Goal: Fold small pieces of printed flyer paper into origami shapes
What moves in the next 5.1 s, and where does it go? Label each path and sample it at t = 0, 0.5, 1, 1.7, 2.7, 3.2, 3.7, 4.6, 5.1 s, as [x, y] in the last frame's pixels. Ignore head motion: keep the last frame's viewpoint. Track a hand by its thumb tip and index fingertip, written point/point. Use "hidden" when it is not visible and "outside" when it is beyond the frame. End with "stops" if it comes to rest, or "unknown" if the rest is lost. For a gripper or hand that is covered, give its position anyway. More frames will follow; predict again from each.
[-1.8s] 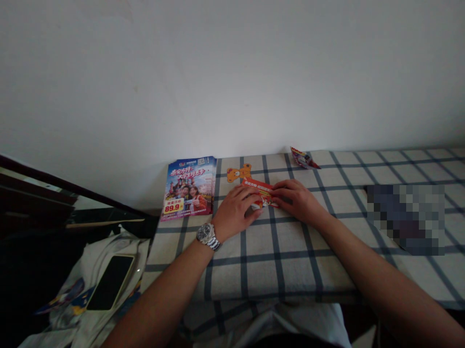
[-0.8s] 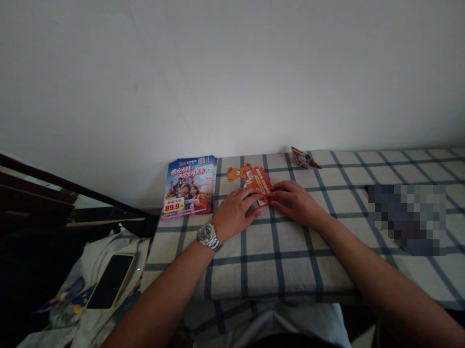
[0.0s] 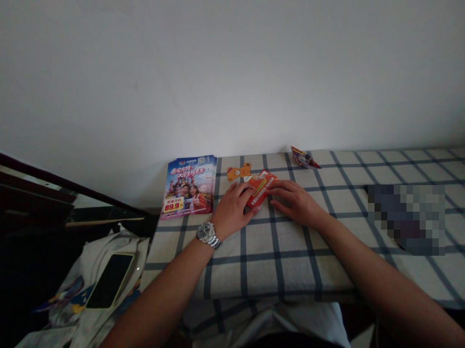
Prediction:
folded red and blue flyer paper: [258, 189] [258, 190] [258, 191] [260, 196] [261, 194] [262, 194] [263, 193] [262, 197] [262, 198]
left hand: [259, 207]/[259, 193] [258, 205]/[261, 195] [256, 204]/[258, 190] [258, 209]/[261, 196] [257, 203]/[260, 196] [256, 200]/[260, 193] [260, 207]/[264, 201] stops

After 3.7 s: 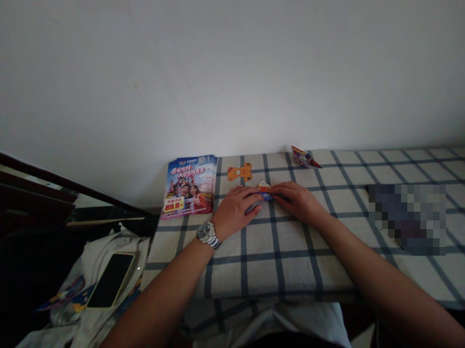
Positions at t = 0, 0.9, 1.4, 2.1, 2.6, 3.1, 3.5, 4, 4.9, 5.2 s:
folded red and blue flyer paper: [263, 193] [262, 197] [262, 198] stops
right hand: [275, 199]/[267, 195] [275, 200]/[269, 197] [275, 200]/[268, 195] [274, 203]/[266, 193] [274, 203]/[265, 194] [275, 202]/[265, 193] [275, 202]/[263, 193] [274, 204]/[264, 195] [270, 207]/[264, 196] [270, 207]/[264, 196]

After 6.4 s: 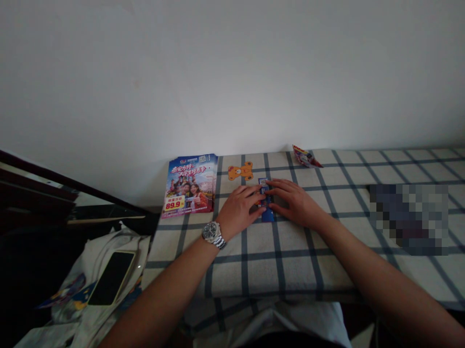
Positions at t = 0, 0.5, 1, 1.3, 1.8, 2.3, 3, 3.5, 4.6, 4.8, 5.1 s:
right hand: [271, 206]/[265, 195] [271, 206]/[266, 196] [272, 207]/[265, 195] [271, 208]/[265, 195] [271, 207]/[265, 196] [272, 207]/[265, 195] [272, 208]/[265, 195] [273, 203]/[266, 192] [276, 193]/[267, 191] [278, 193]/[267, 191] [276, 189]/[270, 185]

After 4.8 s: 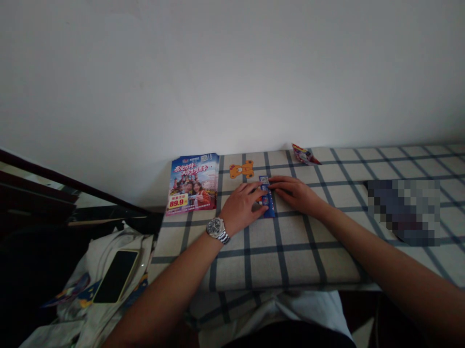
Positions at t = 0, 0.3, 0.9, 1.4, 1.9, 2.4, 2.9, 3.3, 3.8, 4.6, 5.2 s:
right hand: [278, 191]/[268, 189] [276, 187]/[270, 183] [270, 180]/[270, 181] [270, 172]/[269, 175] [271, 178]/[270, 178] [271, 183]/[269, 180] [271, 175]/[270, 177] [270, 180]/[269, 177] [271, 186]/[268, 179] [273, 190]/[269, 184] [273, 191]/[268, 183]

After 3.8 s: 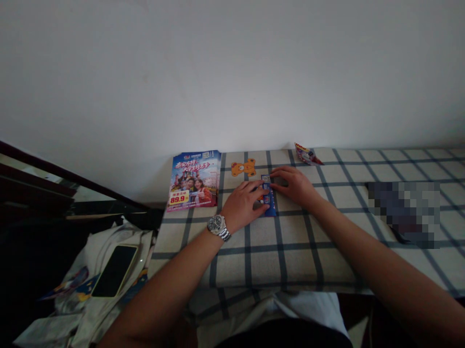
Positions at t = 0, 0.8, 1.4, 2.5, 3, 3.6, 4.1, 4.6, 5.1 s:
right hand: [272, 185]/[269, 178] [274, 189]/[270, 183] [274, 190]/[269, 182] [272, 193]/[268, 188] [271, 193]/[267, 188] [272, 193]/[269, 189] [271, 190]/[270, 187] [272, 195]/[268, 189] [273, 201]/[267, 188]

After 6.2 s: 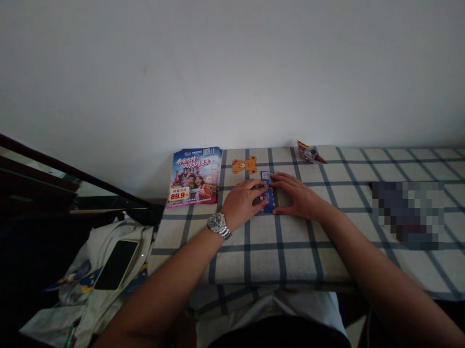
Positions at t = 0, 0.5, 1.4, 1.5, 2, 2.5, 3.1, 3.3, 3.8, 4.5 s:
right hand: [275, 211]/[268, 186] [275, 209]/[269, 186] [274, 199]/[268, 186] [274, 203]/[268, 186] [275, 211]/[268, 186] [278, 190]/[267, 184] [277, 193]/[268, 189] [278, 191]/[269, 185] [281, 186]/[271, 180] [282, 183]/[273, 177]

